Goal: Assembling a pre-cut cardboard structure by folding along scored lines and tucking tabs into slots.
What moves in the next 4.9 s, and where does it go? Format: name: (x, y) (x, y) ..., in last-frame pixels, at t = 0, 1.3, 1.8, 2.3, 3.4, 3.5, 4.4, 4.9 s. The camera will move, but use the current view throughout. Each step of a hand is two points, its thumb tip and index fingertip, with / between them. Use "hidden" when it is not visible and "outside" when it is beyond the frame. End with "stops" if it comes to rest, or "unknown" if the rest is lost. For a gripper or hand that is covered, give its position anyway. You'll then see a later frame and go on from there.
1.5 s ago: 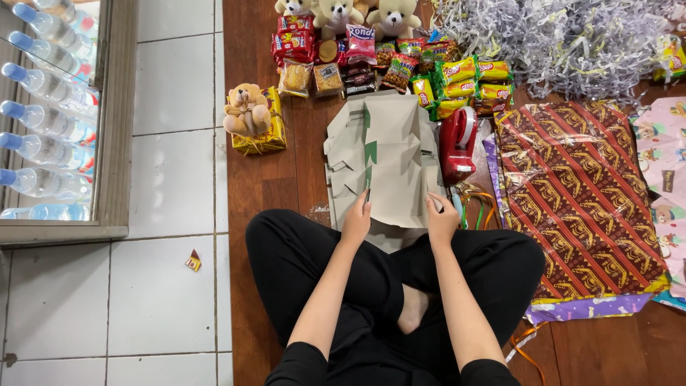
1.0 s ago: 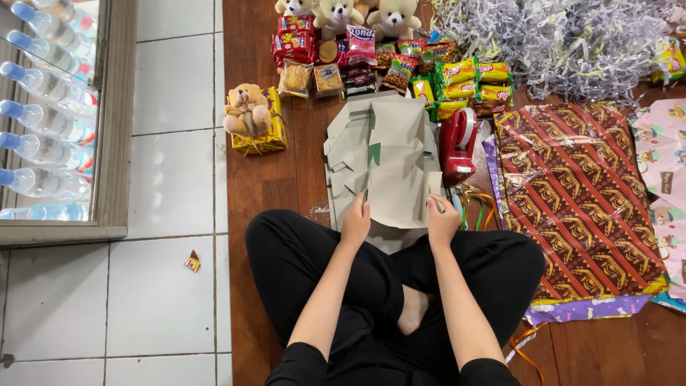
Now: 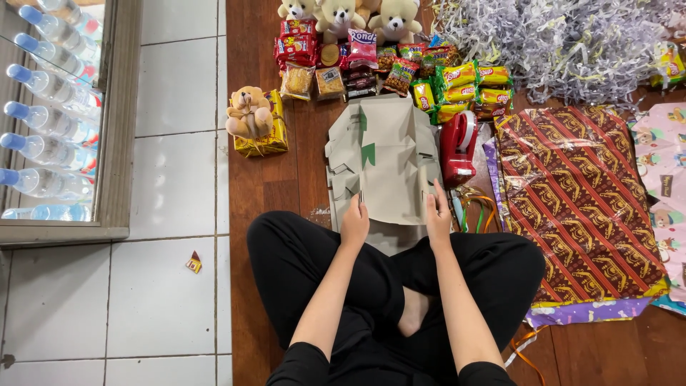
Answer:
grey and green folding cardboard box: (390, 163) (392, 161) (390, 161) (391, 159) (392, 156) (392, 156) (402, 164) (408, 165)
left hand: (361, 203)/(359, 195) (364, 204)/(362, 196) (364, 202)/(361, 198) (361, 202)/(361, 209) (359, 195)/(357, 190) (360, 195)/(358, 193) (365, 190)/(365, 192) (367, 192)/(368, 194)
right hand: (432, 193)/(437, 179) (426, 188)/(424, 189) (422, 189)/(424, 189) (434, 194)/(436, 187) (371, 152)/(379, 135) (374, 150)/(380, 135) (375, 179)/(375, 171) (378, 177)/(379, 167)

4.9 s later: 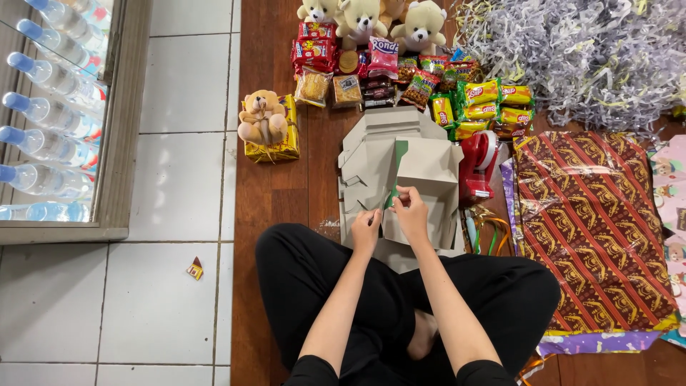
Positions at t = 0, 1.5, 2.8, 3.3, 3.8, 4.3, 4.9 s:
grey and green folding cardboard box: (426, 188) (413, 194) (414, 199) (405, 189) stops
left hand: (380, 211)/(381, 212) (374, 210)/(378, 215) (379, 208)/(377, 193) (406, 247)/(408, 231) (388, 233)/(395, 234) (393, 228)/(395, 235) (397, 226)/(394, 233)
right hand: (395, 199)/(397, 188) (378, 215)/(376, 213) (436, 217)/(452, 208) (419, 215)/(437, 215) (413, 230)/(410, 228) (406, 225)/(406, 226) (410, 226)/(404, 226)

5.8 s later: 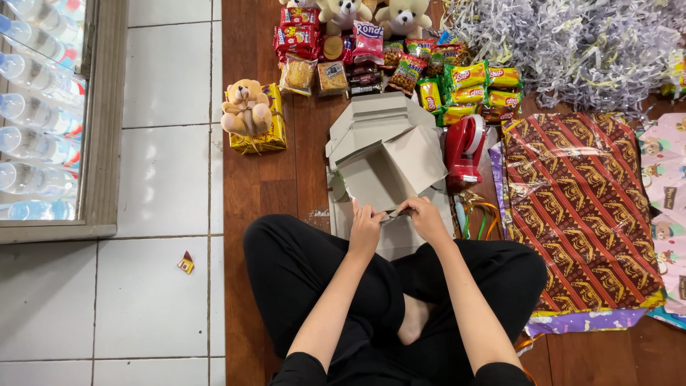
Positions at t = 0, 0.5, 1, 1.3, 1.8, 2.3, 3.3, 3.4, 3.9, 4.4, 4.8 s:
grey and green folding cardboard box: (391, 170) (392, 172) (391, 174) (379, 179) (391, 177) (392, 175) (389, 178) stops
left hand: (384, 214)/(383, 216) (381, 215)/(384, 216) (381, 217)/(382, 219) (381, 225)/(382, 222) (357, 207)/(359, 194) (352, 195)/(353, 190) (364, 198)/(360, 194) (364, 198)/(360, 195) (356, 202)/(358, 199) (364, 205)/(363, 202) (360, 206)/(362, 203)
right hand: (406, 209)/(399, 213) (398, 212)/(390, 215) (406, 207)/(407, 207) (395, 213)/(398, 230) (422, 202)/(421, 208) (420, 192)/(422, 192) (418, 196)/(421, 191) (417, 196)/(421, 191) (422, 197)/(419, 194) (421, 200)/(427, 202) (426, 198)/(427, 204)

